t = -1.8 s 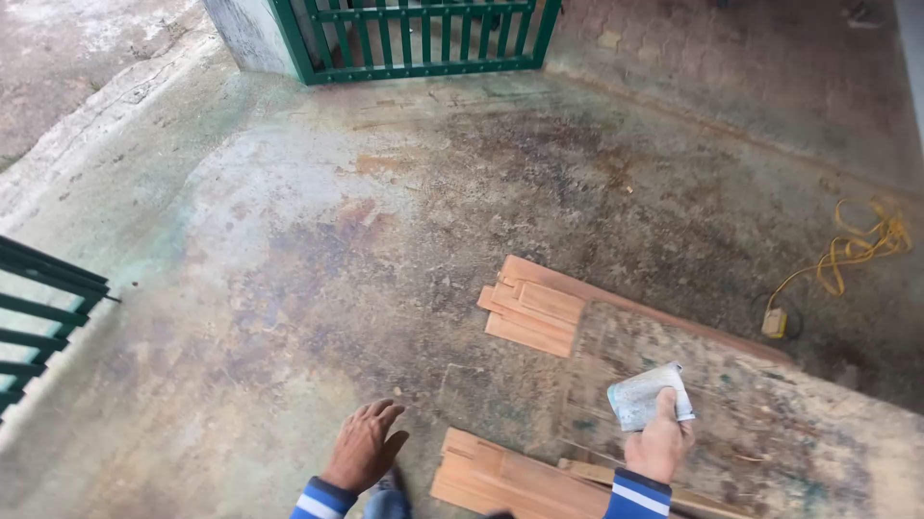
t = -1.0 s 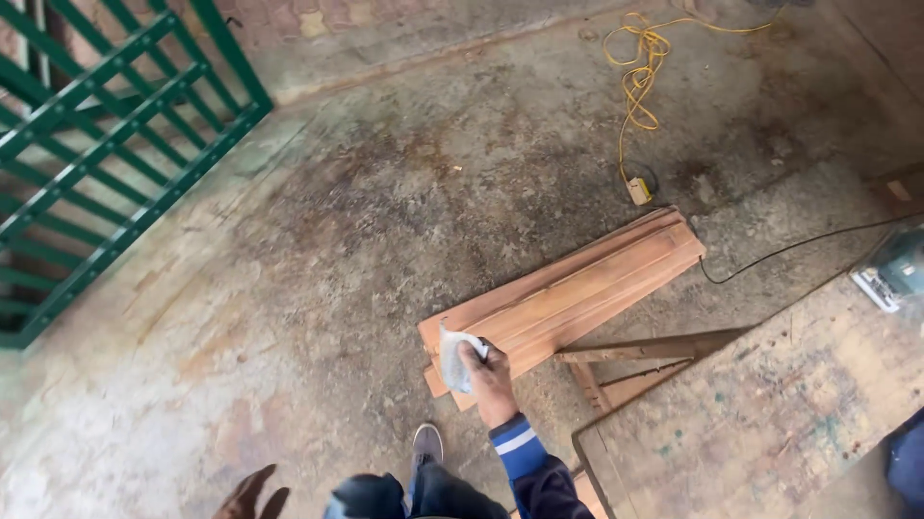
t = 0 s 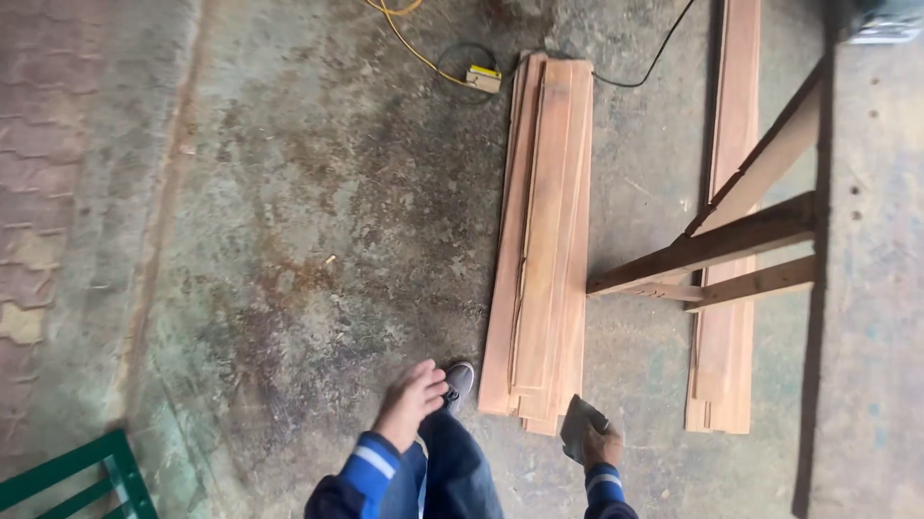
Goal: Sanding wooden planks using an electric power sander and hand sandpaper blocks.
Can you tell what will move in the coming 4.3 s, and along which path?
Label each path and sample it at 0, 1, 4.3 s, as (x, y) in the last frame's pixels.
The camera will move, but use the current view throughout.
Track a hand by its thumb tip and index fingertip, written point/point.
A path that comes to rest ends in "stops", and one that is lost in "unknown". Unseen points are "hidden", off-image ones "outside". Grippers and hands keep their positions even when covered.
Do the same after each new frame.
folded sandpaper sheet: (582, 428) (526, 366) outside
reddish wooden plank: (547, 223) (538, 260) outside
left hand: (425, 374)/(431, 365) (519, 346)/(506, 346) outside
right hand: (585, 418)/(589, 418) (532, 365)/(536, 365) outside

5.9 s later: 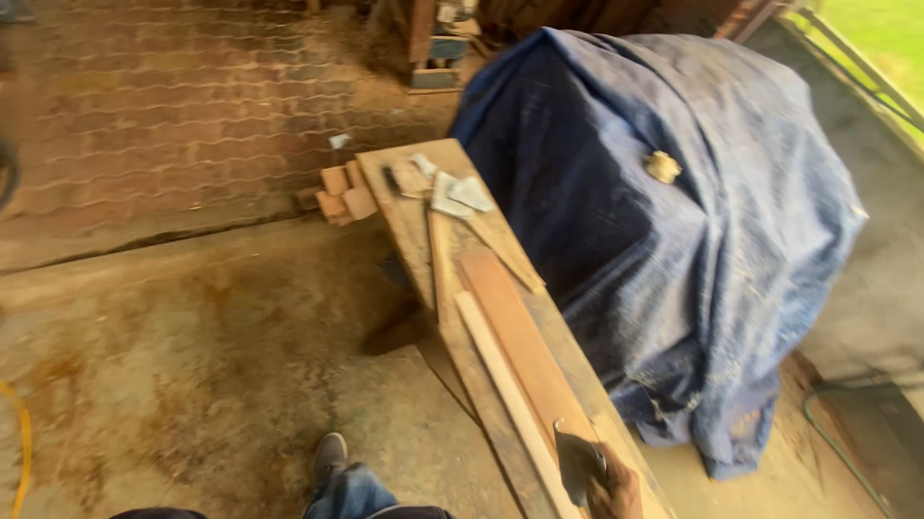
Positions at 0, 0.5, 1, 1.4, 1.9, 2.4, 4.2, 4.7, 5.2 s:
folded sandpaper sheet: (577, 463) (461, 300) (466, 174) (457, 186) (464, 191) stops
right hand: (590, 474)/(582, 453) (464, 302)/(463, 302) (468, 203)/(468, 182) (447, 207)/(443, 188) (447, 217)/(471, 199) outside unknown

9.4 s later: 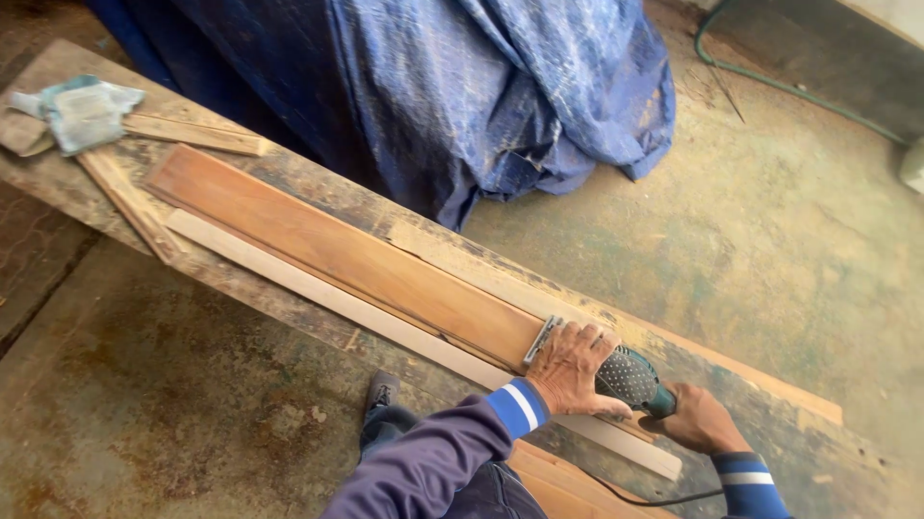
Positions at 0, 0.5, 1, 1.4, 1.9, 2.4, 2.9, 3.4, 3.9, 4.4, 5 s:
green electric sander: (621, 378) (695, 415) (668, 402) (620, 372) (558, 338) (475, 309) (415, 280) (367, 260) (284, 222) (206, 181) (163, 156)
left hand: (628, 416)/(614, 337) (709, 460)/(685, 379) (683, 394)/(648, 361) (618, 332)/(597, 331) (548, 290)/(535, 297) (458, 252)/(448, 271) (393, 223)/(388, 241) (337, 199)/(331, 221) (255, 159)/(256, 184) (184, 122)/(185, 152) (137, 94)/(140, 128)
right hand: (643, 422)/(656, 408) (712, 459)/(726, 445) (686, 442)/(696, 424) (647, 411)/(653, 393) (588, 375)/(590, 355) (506, 346)/(512, 330) (447, 319)/(457, 305) (403, 294)/(411, 281) (312, 257)/(330, 245) (231, 216)/(248, 205) (179, 187)/(212, 179)

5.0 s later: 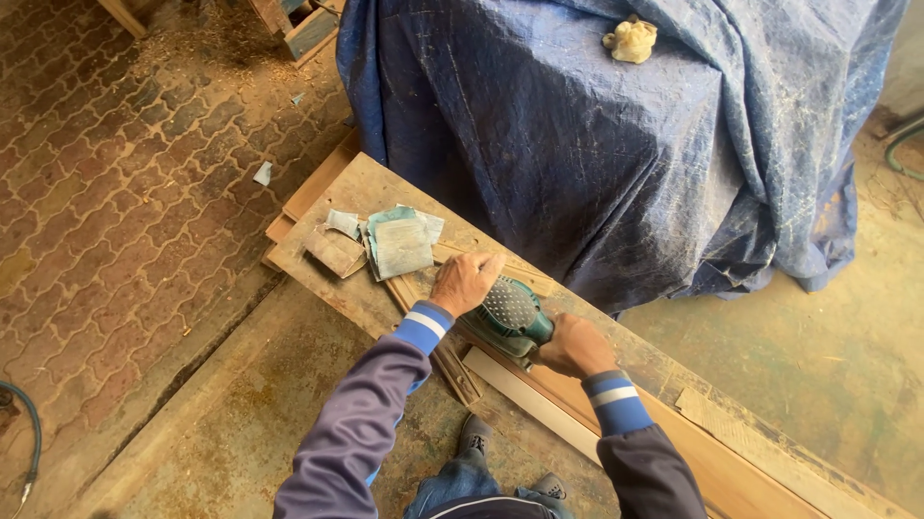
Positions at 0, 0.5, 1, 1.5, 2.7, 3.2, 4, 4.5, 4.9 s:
green electric sander: (507, 314) (521, 328) (637, 407) (685, 436) (530, 336) (649, 403) (569, 336) (511, 311) (581, 352)
left hand: (499, 255)/(484, 280) (508, 267)/(496, 292) (621, 344)/(605, 368) (680, 379)/(660, 394) (513, 276)/(504, 297) (632, 342)/(622, 363) (548, 276)/(539, 296) (492, 252)/(486, 269) (580, 292)/(568, 306)
right hand: (525, 352)/(541, 337) (538, 364)/(557, 353) (662, 449)/(671, 435) (710, 485)/(721, 466) (557, 374)/(563, 357) (673, 450)/(682, 434) (595, 380)/(605, 367) (531, 352)/(549, 340) (601, 398)/(609, 377)

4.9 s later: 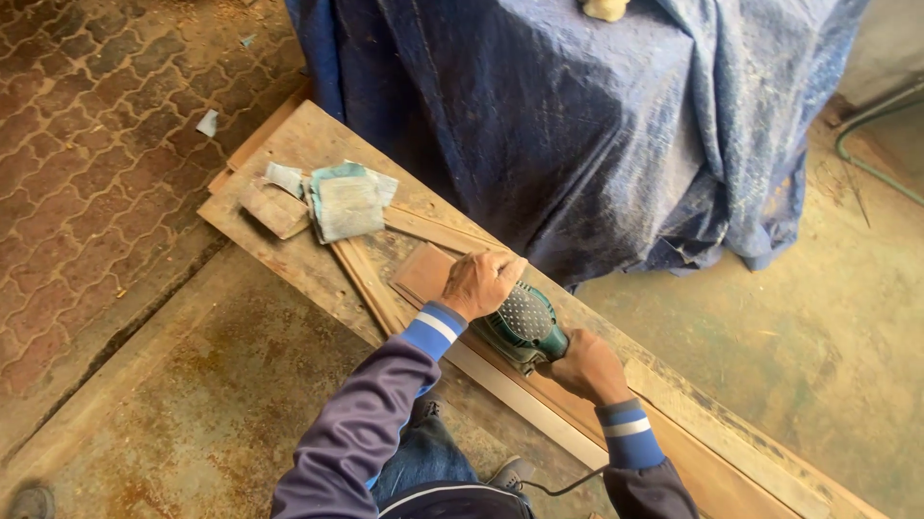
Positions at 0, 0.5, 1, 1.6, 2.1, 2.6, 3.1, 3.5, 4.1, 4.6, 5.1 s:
green electric sander: (521, 320) (671, 431) outside (730, 491) (647, 444) (716, 490) outside (739, 478) (629, 383) (518, 310) (474, 294)
left hand: (523, 260)/(511, 274) (687, 370)/(662, 377) (825, 476)/(793, 476) (765, 435)/(729, 440) (662, 382)/(626, 403) (746, 431)/(707, 447) (841, 491)/(794, 487) (767, 426)/(729, 430) (635, 322)/(612, 335) (511, 248)/(498, 278) (468, 227)/(459, 244)
right hand: (538, 365)/(548, 345) (685, 478)/(690, 461) outside outside/(745, 509) (662, 490)/(669, 474) outside/(726, 516) outside outside/(757, 509) (648, 423)/(658, 412) (541, 353)/(549, 338) (487, 332)/(518, 324)

